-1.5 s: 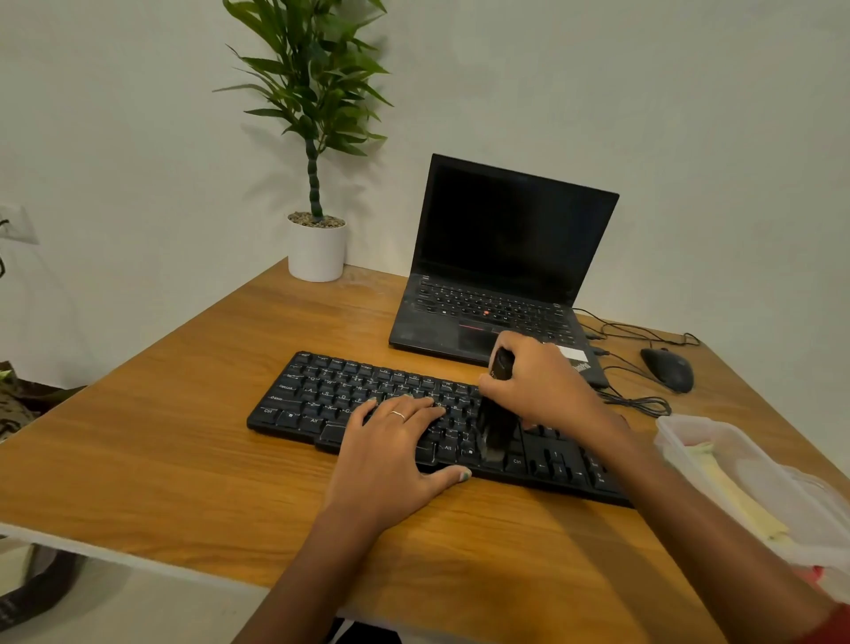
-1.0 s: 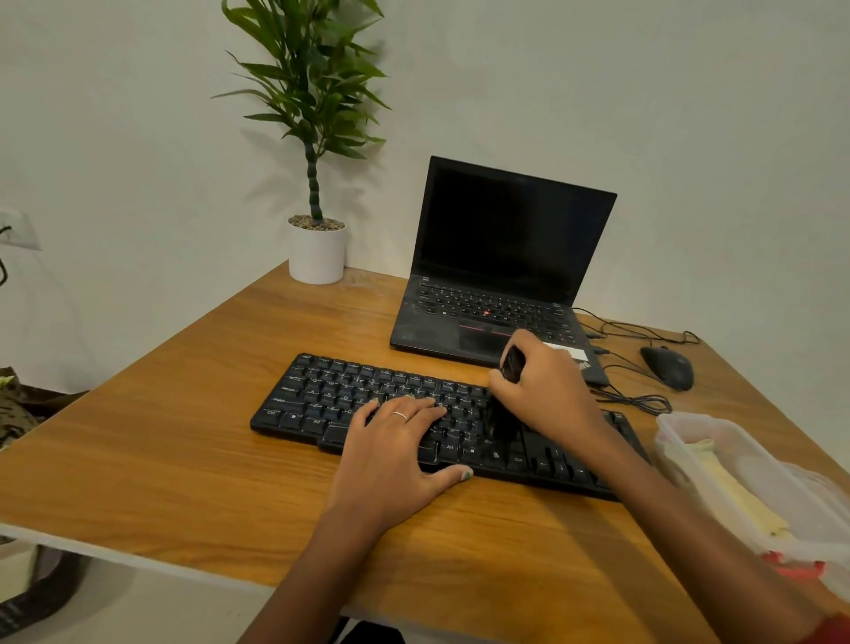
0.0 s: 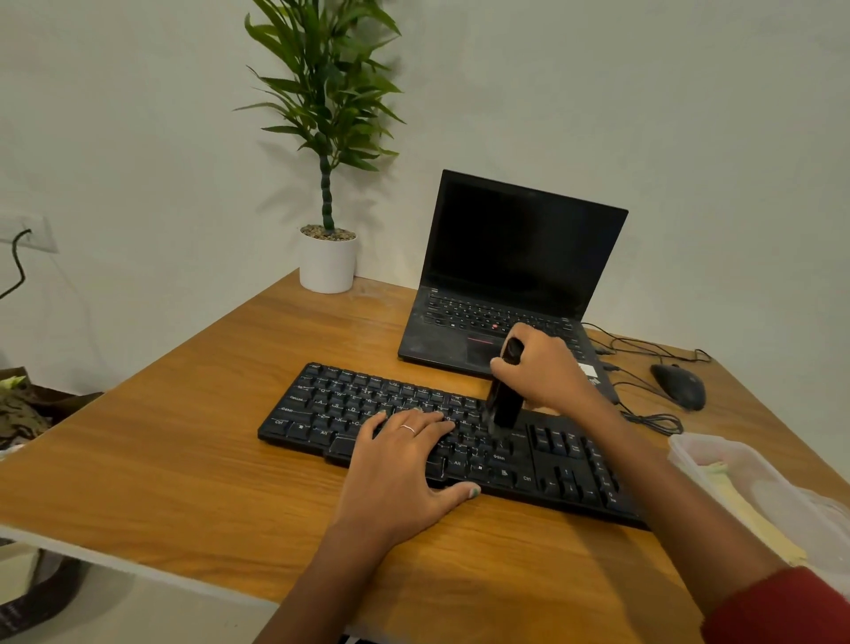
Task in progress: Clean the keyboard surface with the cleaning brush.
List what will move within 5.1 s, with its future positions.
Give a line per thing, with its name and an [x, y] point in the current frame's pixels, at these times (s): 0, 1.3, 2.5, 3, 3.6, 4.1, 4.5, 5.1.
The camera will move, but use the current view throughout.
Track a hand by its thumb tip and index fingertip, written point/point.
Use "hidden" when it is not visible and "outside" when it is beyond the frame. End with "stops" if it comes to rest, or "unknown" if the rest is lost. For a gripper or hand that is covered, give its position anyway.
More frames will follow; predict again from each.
black cleaning brush: [506, 386] [478, 376] [503, 417] [513, 425] [493, 420] [494, 435] [494, 434] [494, 442]
right hand: [495, 358]/[506, 354] [466, 350]/[478, 342] [483, 382]/[494, 374] [497, 390]/[509, 385] [480, 385]/[492, 381] [477, 393]/[490, 388] [477, 393]/[490, 389] [472, 404]/[486, 398]

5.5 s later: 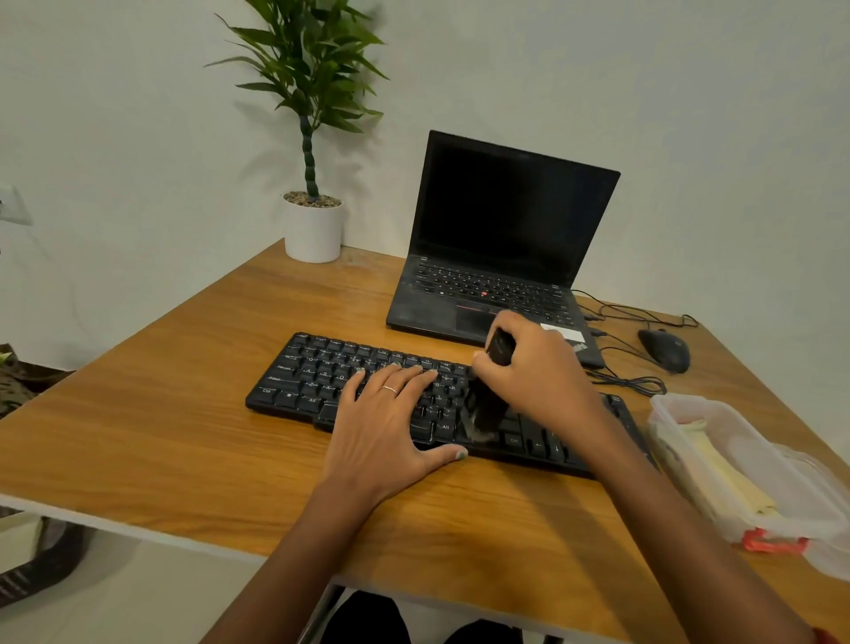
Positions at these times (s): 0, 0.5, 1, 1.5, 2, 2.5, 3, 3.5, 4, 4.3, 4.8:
black cleaning brush: [490, 385] [486, 384] [522, 399] [551, 427] [534, 398] [480, 395] [479, 391] [490, 406] [489, 409] [495, 418] [492, 431]
black external keyboard: [446, 404] [446, 404] [441, 416] [430, 472] [438, 468] [431, 460] [430, 464] stops
left hand: [468, 443]/[431, 377] [469, 444]/[432, 377] [464, 463]/[434, 384] [458, 530]/[429, 432] [418, 454]/[410, 433] [407, 455]/[404, 437] [404, 454]/[399, 437] [403, 460]/[400, 443] [404, 454]/[399, 437] stops
right hand: [470, 356]/[484, 351] [469, 355]/[482, 349] [510, 358]/[520, 355] [545, 385]/[557, 383] [516, 362]/[557, 345] [460, 364]/[479, 358] [462, 366]/[483, 363] [471, 379]/[494, 376] [468, 382]/[489, 380] [469, 393]/[495, 395] [468, 397]/[492, 399]

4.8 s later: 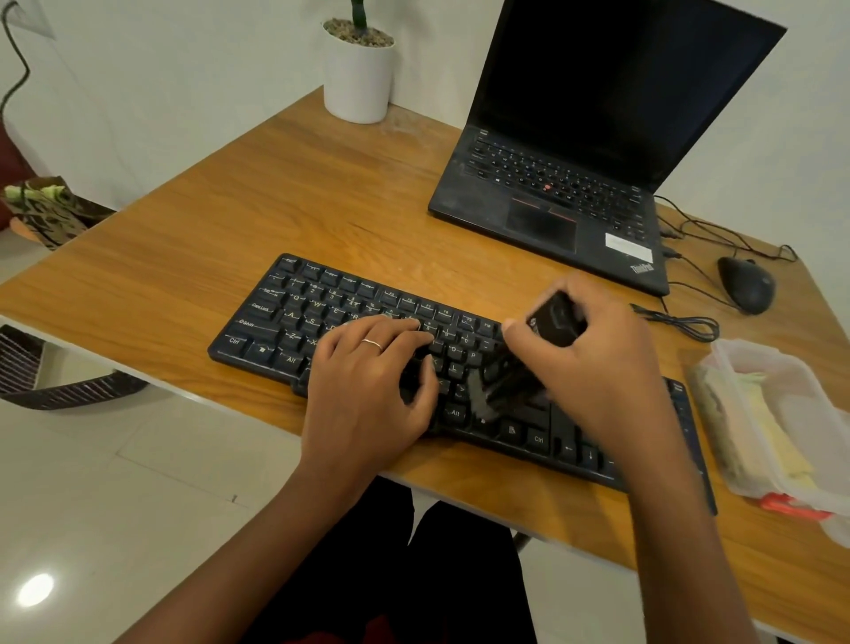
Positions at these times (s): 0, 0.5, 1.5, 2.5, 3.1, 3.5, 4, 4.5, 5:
black cleaning brush: [526, 356] [513, 369] [488, 401] [510, 335] [501, 310] [497, 292] [494, 295] [489, 282] [499, 306]
right hand: [506, 315]/[533, 321] [492, 320]/[519, 322] [467, 359]/[496, 358] [494, 298]/[524, 296] [491, 269]/[518, 263] [484, 253]/[509, 247] [486, 257]/[506, 248] [477, 247]/[498, 239] [486, 271]/[509, 265]

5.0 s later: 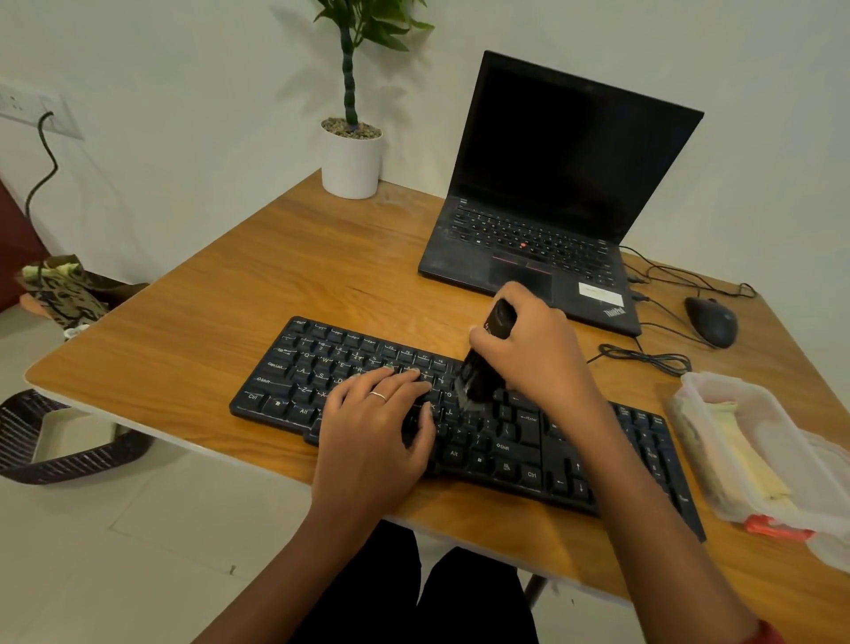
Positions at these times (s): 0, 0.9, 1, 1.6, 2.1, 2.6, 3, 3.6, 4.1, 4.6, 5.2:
black cleaning brush: [486, 355] [475, 372] [478, 381] [494, 370] [494, 374] [483, 391] [483, 391] [475, 399] [462, 379] [457, 372] [471, 369]
left hand: [425, 408]/[423, 390] [424, 406]/[426, 391] [423, 407]/[427, 391] [438, 469]/[427, 378] [442, 469]/[428, 377] stops
right hand: [472, 324]/[492, 318] [463, 338]/[485, 338] [463, 345]/[485, 342] [478, 336]/[500, 336] [479, 340]/[501, 337] [467, 353]/[489, 352] [474, 352]/[493, 355] [454, 366]/[477, 367] [446, 349]/[470, 350] [441, 341]/[463, 338] [448, 333]/[468, 326]

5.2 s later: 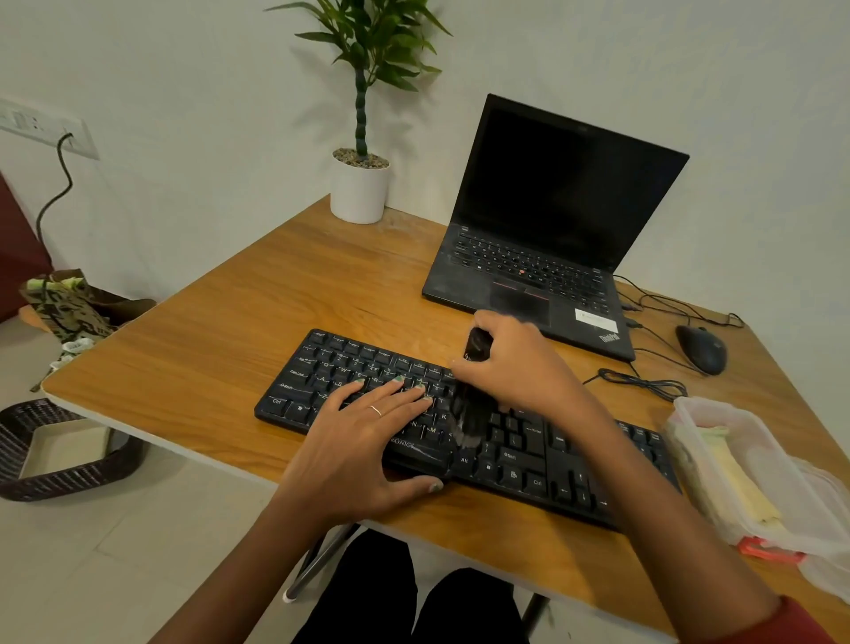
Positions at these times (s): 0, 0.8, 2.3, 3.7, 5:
black cleaning brush: [473, 388] [471, 366] [478, 356] [450, 342] [452, 367]
right hand: [452, 353]/[471, 346] [451, 337]/[464, 325] [453, 344]/[469, 327] [431, 326]/[450, 312] [433, 333]/[453, 327]

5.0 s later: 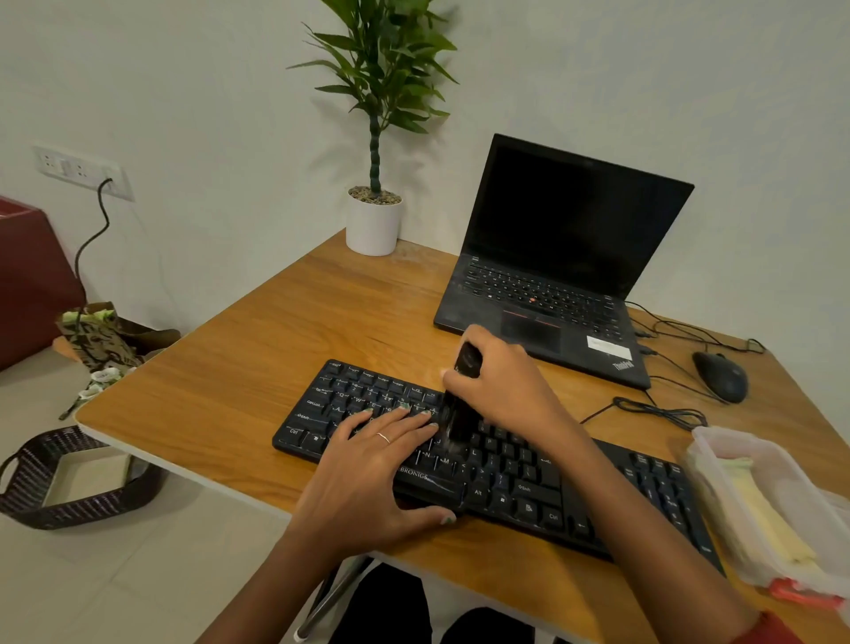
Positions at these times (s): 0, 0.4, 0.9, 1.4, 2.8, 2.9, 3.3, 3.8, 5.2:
black cleaning brush: [462, 397] [464, 388] [465, 406] [462, 420] [459, 415] [472, 400] [457, 415] [456, 395] [465, 423]
left hand: [463, 515]/[441, 421] [460, 515]/[440, 421] [463, 514]/[430, 420] [463, 511]/[431, 419] [461, 515]/[418, 382] stops
right hand: [444, 364]/[463, 357] [442, 365]/[461, 353] [447, 371]/[463, 365] [441, 387]/[464, 384] [440, 384]/[462, 378] [451, 370]/[473, 365] [436, 385]/[459, 382] [438, 366]/[458, 359] [446, 392]/[466, 386]

